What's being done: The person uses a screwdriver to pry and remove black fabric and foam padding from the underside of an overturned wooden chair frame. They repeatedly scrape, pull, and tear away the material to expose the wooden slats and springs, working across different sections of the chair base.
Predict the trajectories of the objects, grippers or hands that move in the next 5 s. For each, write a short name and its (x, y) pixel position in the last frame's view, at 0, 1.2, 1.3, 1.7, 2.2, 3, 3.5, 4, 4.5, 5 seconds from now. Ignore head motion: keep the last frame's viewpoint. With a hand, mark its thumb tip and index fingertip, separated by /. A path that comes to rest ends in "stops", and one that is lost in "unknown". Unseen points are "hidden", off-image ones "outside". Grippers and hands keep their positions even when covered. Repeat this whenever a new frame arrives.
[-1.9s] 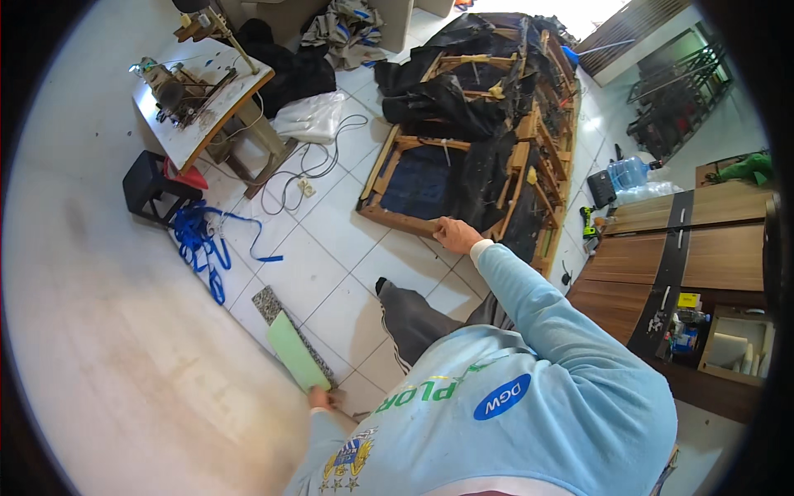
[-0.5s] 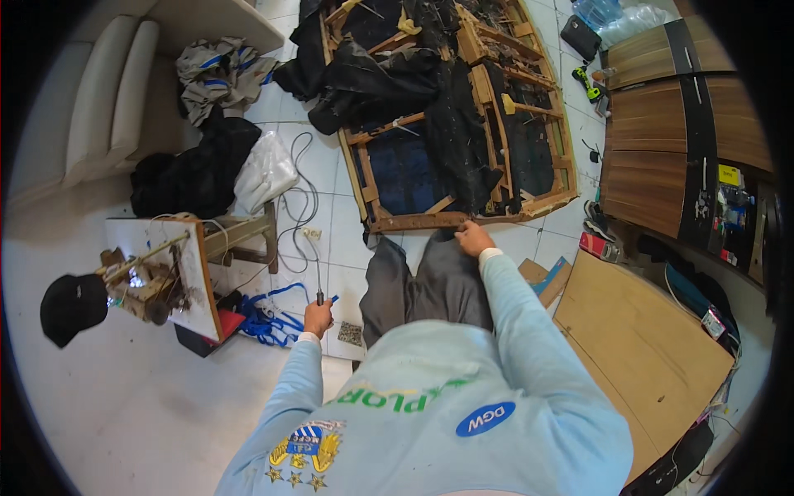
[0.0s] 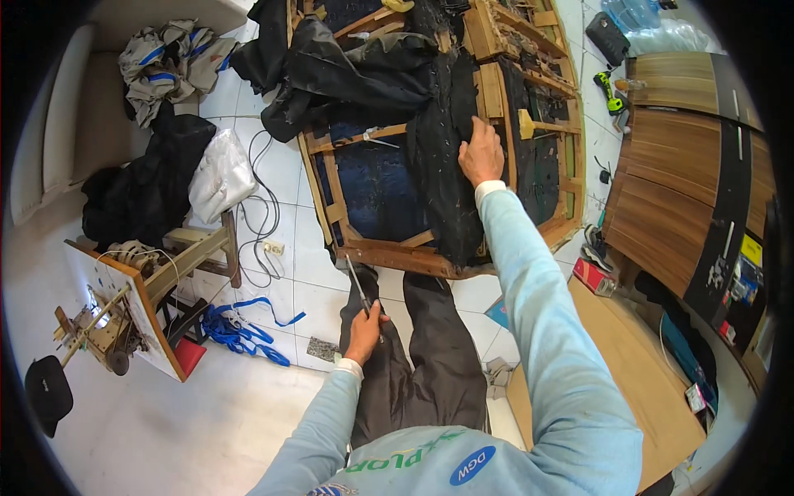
black-handled screwdriver: (362, 295) (385, 307) (381, 306) (379, 306) (330, 303) (271, 281) (272, 276) (275, 272) (269, 257) (266, 260)
large black fabric sheet: (351, 77) (351, 77) (351, 77) (327, 92) (311, 78) (258, 126) (299, 140) (298, 136) (298, 131) (290, 131)
left hand: (377, 303)/(384, 318) (396, 309)/(384, 315) (395, 309)/(383, 315) (392, 305)/(380, 311) (342, 304)/(333, 314) (276, 282)/(269, 293) (280, 281)/(271, 289) (280, 277)/(268, 282) (275, 266)/(263, 271) (269, 265)/(259, 270)
right hand: (469, 141)/(475, 123) (427, 49)/(432, 34) (397, 48)/(405, 30) (388, 74)/(396, 80) (375, 76)/(390, 48) (249, 153)/(255, 155) (430, 78)/(429, 91) (421, 93)/(418, 112) (414, 86)/(415, 101) (269, 102)/(272, 105)

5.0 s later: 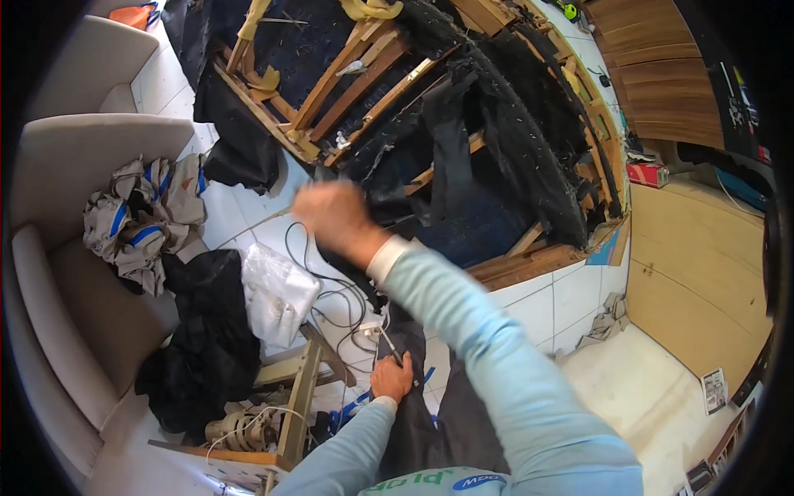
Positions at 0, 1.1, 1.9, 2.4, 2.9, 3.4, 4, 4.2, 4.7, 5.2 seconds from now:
black-handled screwdriver: (395, 352) (376, 366) (398, 359) (400, 349) (394, 346) (400, 335) (415, 344) (424, 337) (602, 105) (574, 82)
large black fabric sheet: (378, 211) (368, 237) (360, 223) (369, 213) (362, 223) (507, 325) (162, 151) (191, 137) stops
left hand: (404, 355)/(392, 365) (411, 364)/(400, 369) (408, 358)/(402, 370) (412, 351)/(404, 363) (402, 344)/(397, 355) (406, 338)/(403, 351) (425, 341)/(420, 357) (427, 326)/(434, 334) (503, 130)/(487, 127) (488, 114)/(477, 126)
right hand: (310, 193)/(316, 193) (334, 310)/(342, 304) (345, 194)/(361, 197) (343, 200)/(360, 202) (375, 198)/(381, 204) (490, 304)/(509, 292) (319, 217)/(325, 182) (451, 321)/(441, 282) (590, 115)/(593, 118) (574, 97)/(575, 102)

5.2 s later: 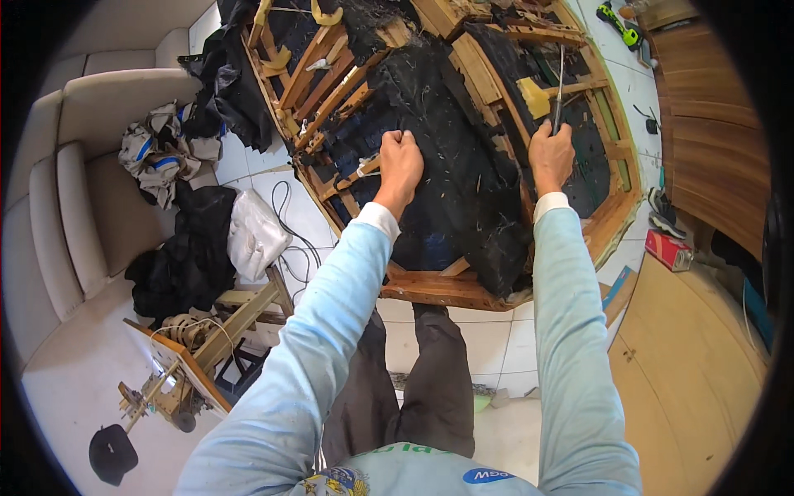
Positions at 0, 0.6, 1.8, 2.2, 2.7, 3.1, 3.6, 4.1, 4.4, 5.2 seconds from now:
narrow black fabric strip: (457, 143) (457, 143) (457, 143) (442, 116) (463, 158) (470, 256) (491, 254) (498, 321) (513, 424) hidden
long black fabric strip: (447, 180) (447, 180) (447, 180) (447, 180) (447, 180) (447, 180) (447, 180) (447, 180) (447, 180) (445, 197)
left hand: (408, 125)/(406, 135) (522, 259)/(504, 264) (432, 72)/(414, 54) (424, 55)/(418, 54) (479, 91)/(466, 96) (515, 302)/(506, 304) (499, 214)/(480, 177) (549, 340)/(541, 338) (522, 426)/(524, 416) (489, 255)/(482, 259)

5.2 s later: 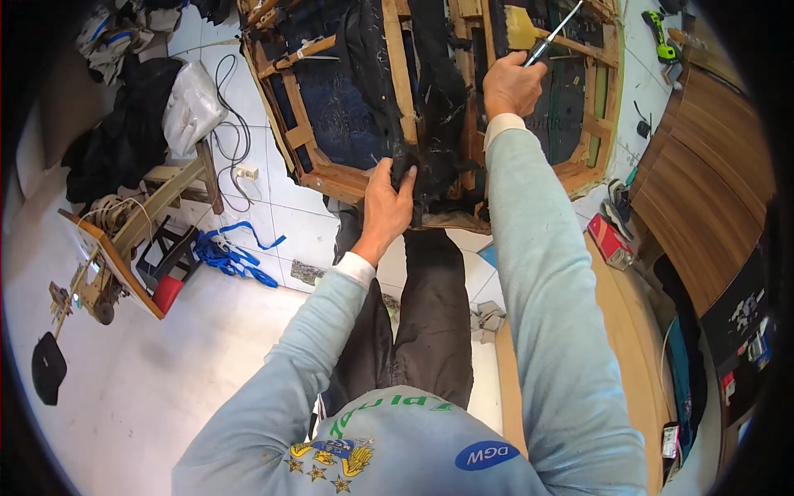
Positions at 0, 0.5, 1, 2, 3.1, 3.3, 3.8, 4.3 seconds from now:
black-handled screwdriver: (546, 43) (545, 43) (547, 47) (547, 49) (551, 55) (555, 56) (546, 47) (556, 61)
long black fabric strip: (376, 93) (363, 94) (350, 67) (350, 67) (383, 90) (391, 94) (374, 83) outside
left hand: (411, 167)/(403, 169) (368, 159)/(394, 171) (457, 195)/(430, 173) outside (386, 139)/(396, 148) (417, 192)/(398, 183) (407, 188)/(394, 191) unknown
right hand: (523, 53)/(530, 66) (524, 54)/(531, 68) (526, 54)/(534, 68) (524, 54)/(533, 68) (532, 57)/(542, 73) (532, 58)/(542, 75) (520, 53)/(531, 69) (530, 64)/(538, 80)

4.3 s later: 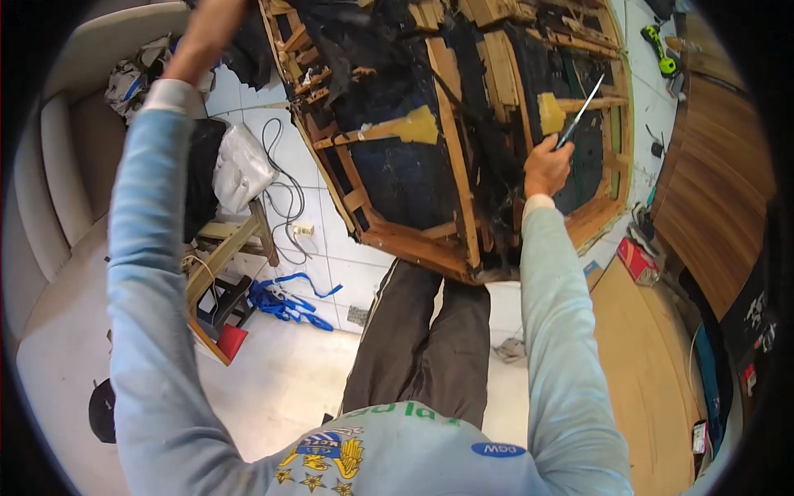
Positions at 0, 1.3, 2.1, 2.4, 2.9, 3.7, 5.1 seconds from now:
long black fabric strip: (329, 43) (322, 43) (298, 45) (262, 15) (277, 30) hidden hidden
left hand: outside (143, 6)/(139, 14) (308, 66)/(302, 75) (270, 10)/(259, 15) (401, 37)/(398, 37) (392, 28)/(388, 30) (473, 267)/(464, 257)

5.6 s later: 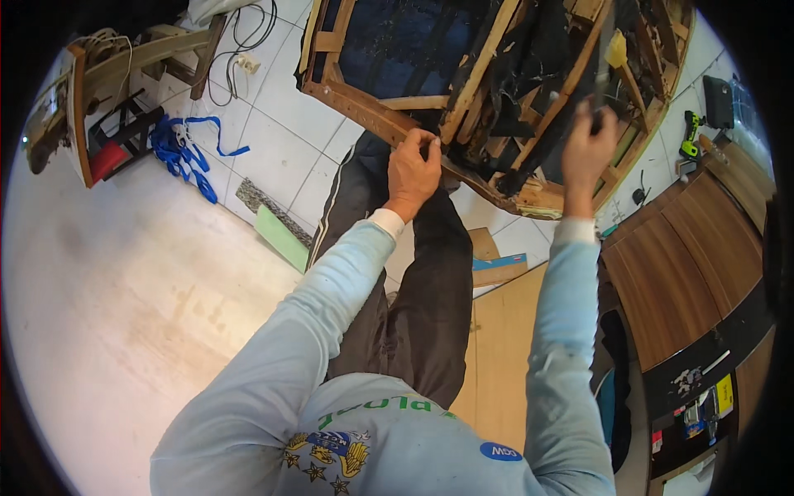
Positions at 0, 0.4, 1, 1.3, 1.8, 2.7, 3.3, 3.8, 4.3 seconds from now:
black-handled screwdriver: (600, 89) (489, 211) (482, 195) (494, 193) (466, 169) (503, 180) (509, 168) (496, 180) (473, 197)
right hand: (582, 109)/(589, 106) (492, 232)/(501, 216) (491, 215)/(496, 198) (499, 206)/(505, 195) (490, 169)/(471, 202) (516, 199)/(522, 181) (524, 186)/(528, 167) (508, 203)/(515, 184) (475, 218)/(487, 220)

